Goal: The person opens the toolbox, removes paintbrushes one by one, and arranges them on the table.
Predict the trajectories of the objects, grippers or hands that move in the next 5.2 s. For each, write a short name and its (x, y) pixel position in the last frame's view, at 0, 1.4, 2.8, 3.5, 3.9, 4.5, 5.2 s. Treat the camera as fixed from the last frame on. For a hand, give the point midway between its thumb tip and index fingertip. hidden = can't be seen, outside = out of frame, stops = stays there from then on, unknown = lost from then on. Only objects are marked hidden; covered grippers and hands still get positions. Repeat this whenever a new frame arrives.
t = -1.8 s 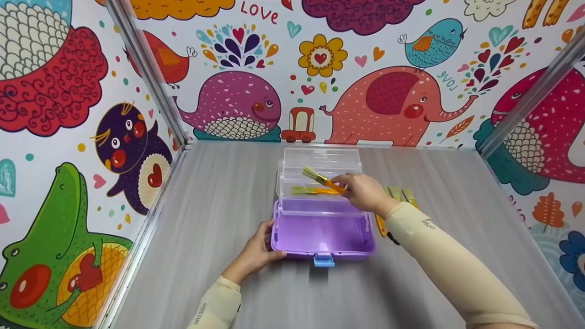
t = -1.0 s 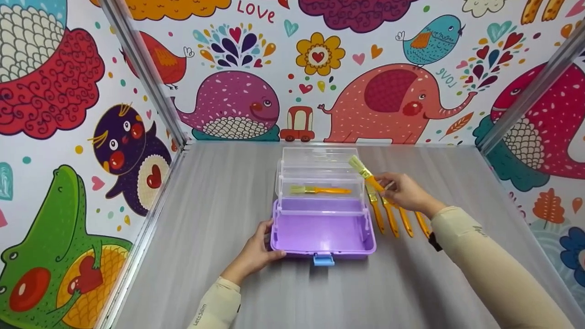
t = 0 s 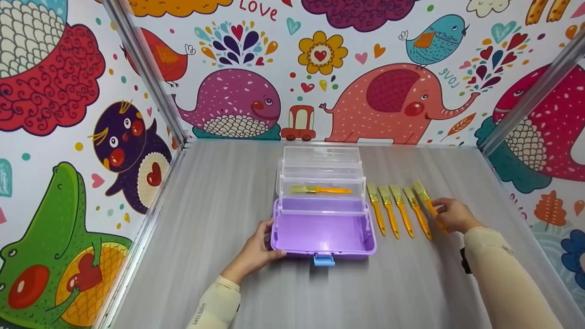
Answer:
right hand: (431, 217) (432, 222) (426, 205) (373, 183) (340, 194) (330, 200) (331, 201)

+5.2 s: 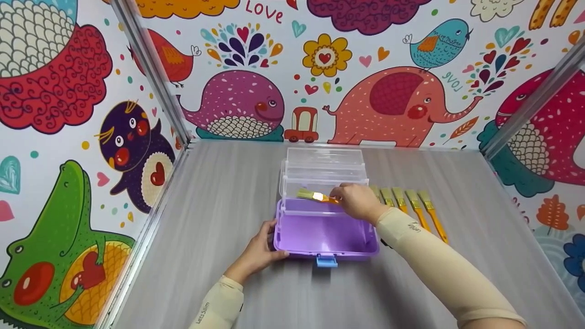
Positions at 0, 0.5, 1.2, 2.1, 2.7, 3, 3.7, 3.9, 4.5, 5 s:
orange-handled paintbrush: (327, 199) (326, 202) (334, 190) (378, 186) (394, 186) (400, 186) (434, 199) (442, 206) (453, 216) (450, 216)
right hand: (334, 203) (333, 205) (342, 197) (385, 196) (400, 196) (407, 197) (436, 210) (444, 216) (456, 229) (452, 229)

